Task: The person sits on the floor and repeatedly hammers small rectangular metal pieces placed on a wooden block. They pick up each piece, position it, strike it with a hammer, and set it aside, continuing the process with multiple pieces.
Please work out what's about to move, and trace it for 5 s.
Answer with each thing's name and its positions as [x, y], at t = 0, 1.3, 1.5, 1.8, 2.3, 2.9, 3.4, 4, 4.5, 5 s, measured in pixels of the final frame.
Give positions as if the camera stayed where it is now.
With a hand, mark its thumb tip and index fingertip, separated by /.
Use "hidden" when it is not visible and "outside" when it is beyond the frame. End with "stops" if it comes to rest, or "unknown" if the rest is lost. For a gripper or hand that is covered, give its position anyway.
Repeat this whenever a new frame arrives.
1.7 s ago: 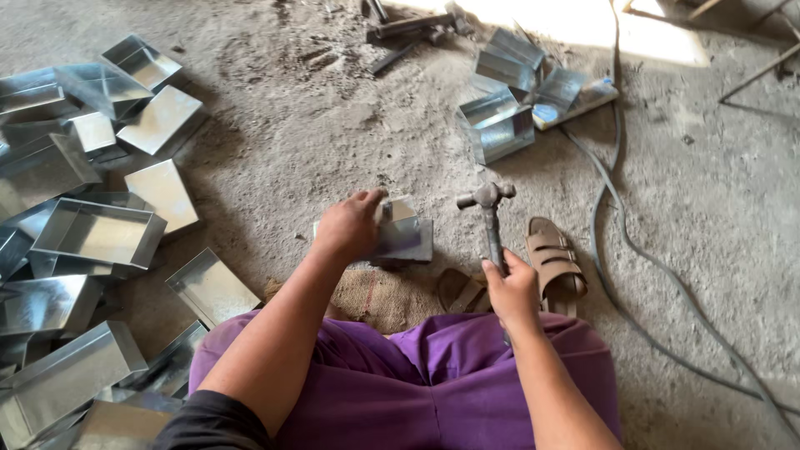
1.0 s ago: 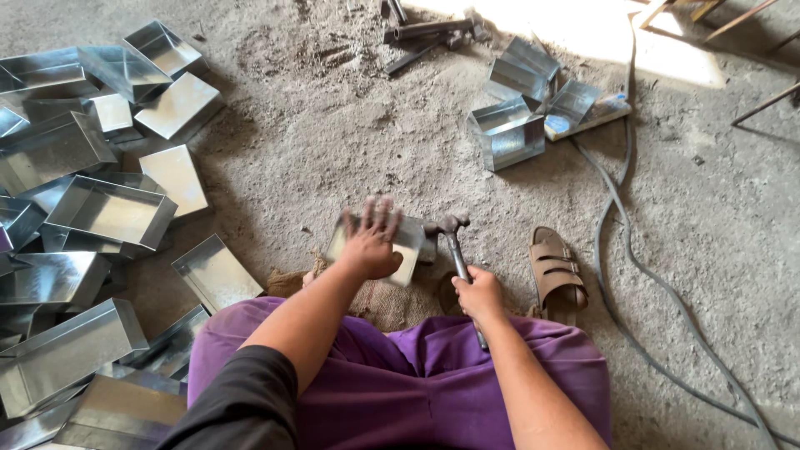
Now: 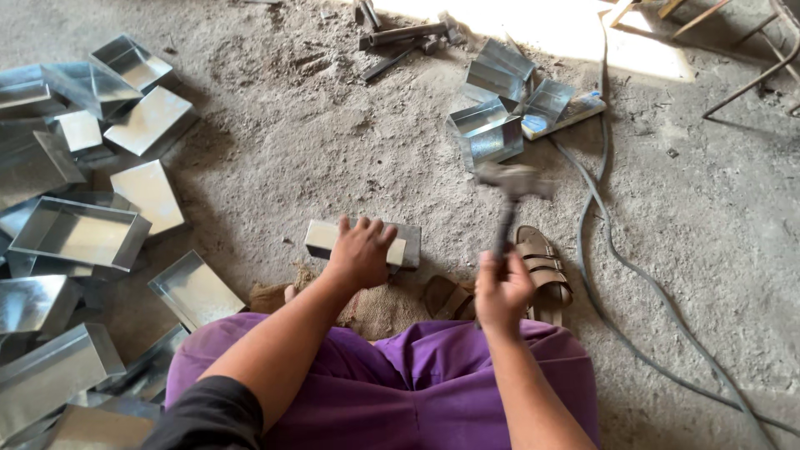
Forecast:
ball-peen hammer: [508, 219] [493, 177] [434, 205] [472, 203] [461, 246] [446, 253] [456, 237] [430, 257] [439, 262] [466, 248]
small rectangular metal tray: [356, 244] [423, 236] [422, 236] [413, 235] [357, 242] [357, 250] [379, 246] [371, 241] [363, 238] [358, 243]
left hand: [382, 264]/[392, 225] [386, 234]/[386, 218] [385, 235]/[386, 216] [383, 230]/[386, 213] [370, 236]/[382, 227] [371, 235]/[378, 221] [383, 288]/[381, 214] [372, 280]/[374, 211] [366, 272]/[363, 205] [366, 267]/[347, 208]
right hand: [482, 252]/[484, 248] [474, 245]/[484, 208] [436, 244]/[435, 223] [459, 246]/[462, 232] [462, 271]/[464, 262] [450, 277]/[453, 260] [453, 259]/[456, 239] [441, 276]/[443, 255] [444, 280]/[448, 259] [462, 275]/[463, 266]

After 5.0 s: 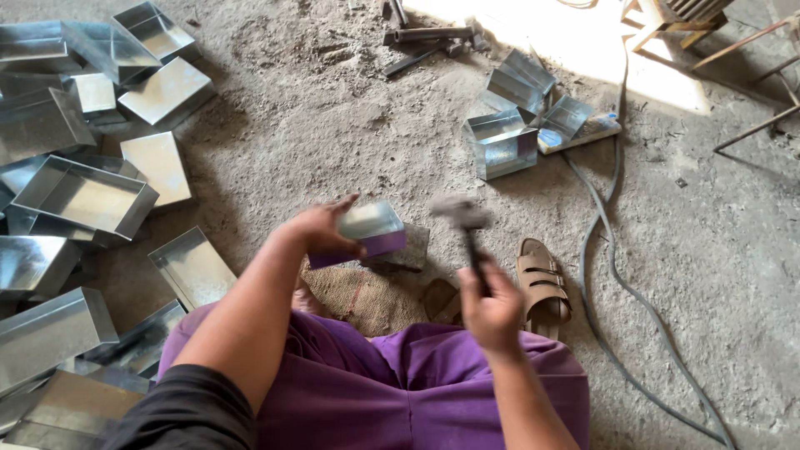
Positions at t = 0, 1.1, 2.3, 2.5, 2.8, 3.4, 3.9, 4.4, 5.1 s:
ball-peen hammer: [471, 244] [427, 272] [434, 275] [442, 256] [450, 242] [444, 262] [473, 248] [460, 246] [454, 246]
small rectangular metal tray: [358, 233] [345, 216] [524, 59] stops
small rectangular metal tray: [48, 337] [48, 337] [48, 337] [48, 337] [73, 324] [262, 222] [371, 223] [379, 224] [378, 225]
left hand: [366, 256]/[350, 196] [349, 259]/[354, 196] [294, 313]/[293, 301] [227, 290]/[213, 286] [148, 299]/[123, 302] [264, 216]/[259, 216] [407, 258]/[403, 221] [390, 264]/[374, 190] [386, 263]/[369, 196]
right hand: [466, 270]/[467, 262] [420, 284]/[427, 280] [427, 296]/[435, 279] [434, 278]/[444, 263] [441, 268]/[453, 258] [440, 277]/[436, 273] [466, 276]/[470, 269] [461, 269]/[464, 254] [458, 274]/[466, 264]

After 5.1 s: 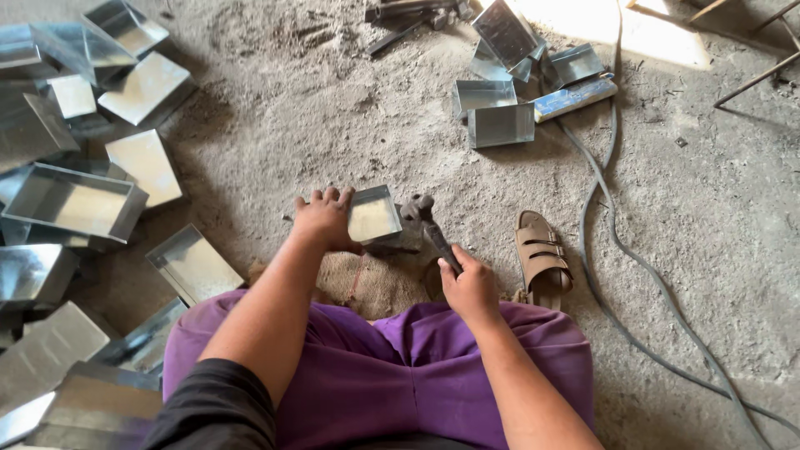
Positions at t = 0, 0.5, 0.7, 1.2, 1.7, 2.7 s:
ball-peen hammer: [435, 233] [444, 239] [467, 201] [456, 215] [617, 166] [442, 225]
small rectangular metal tray: [358, 216] [340, 217] [346, 216] [352, 215] [399, 211] [366, 216]
left hand: [368, 255]/[347, 188] [358, 200]/[364, 197] [374, 217]/[382, 198] [377, 209]/[382, 199] [380, 208]/[379, 192] [376, 218]/[387, 205]
right hand: [441, 261]/[448, 250] [450, 264]/[455, 254] [464, 240]/[465, 235] [455, 248]/[459, 246] [525, 218]/[527, 185] [448, 249]/[454, 234]

